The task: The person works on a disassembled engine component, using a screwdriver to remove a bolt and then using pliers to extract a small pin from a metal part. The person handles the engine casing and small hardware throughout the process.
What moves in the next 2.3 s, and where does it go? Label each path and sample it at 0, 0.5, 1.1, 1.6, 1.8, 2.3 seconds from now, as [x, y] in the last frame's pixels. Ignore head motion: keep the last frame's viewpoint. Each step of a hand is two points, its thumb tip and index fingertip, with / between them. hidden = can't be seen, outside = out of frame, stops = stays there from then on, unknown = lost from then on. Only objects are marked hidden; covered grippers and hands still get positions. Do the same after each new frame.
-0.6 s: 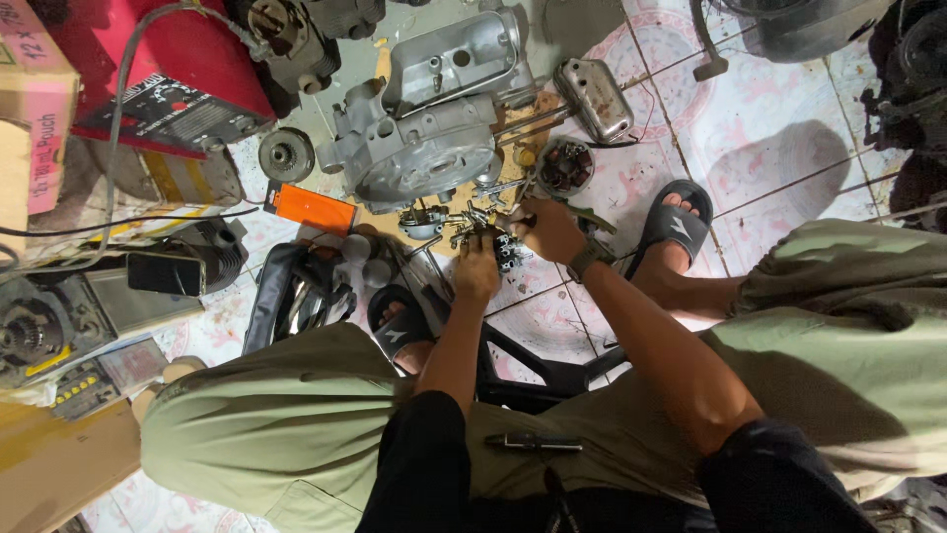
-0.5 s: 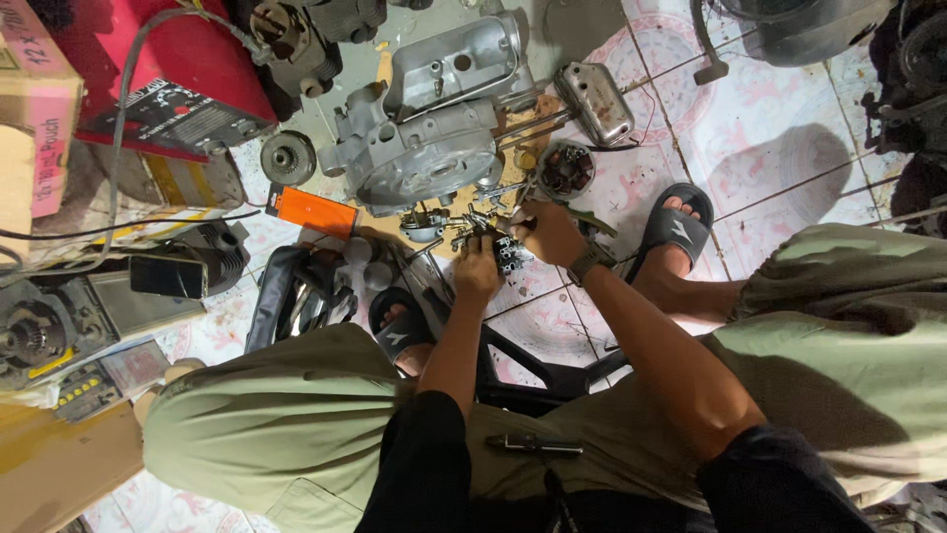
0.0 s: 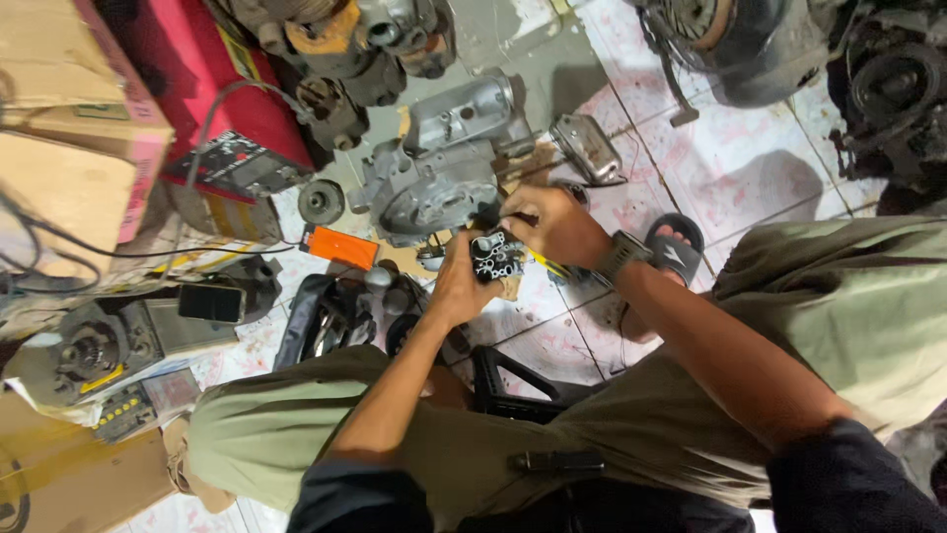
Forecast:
small metal engine part with round bores: [493, 258] [449, 291] [450, 281] [421, 260] [410, 261] [426, 253]
left hand: [496, 284]/[480, 236] [463, 315]/[432, 248] [463, 310]/[434, 241] [437, 287]/[396, 241] [428, 281]/[384, 241] [440, 277]/[406, 229]
right hand: [501, 222]/[495, 212] [467, 280]/[453, 275] [471, 264]/[459, 264] [506, 223]/[500, 215] [508, 241]/[509, 235] [499, 268]/[505, 248]

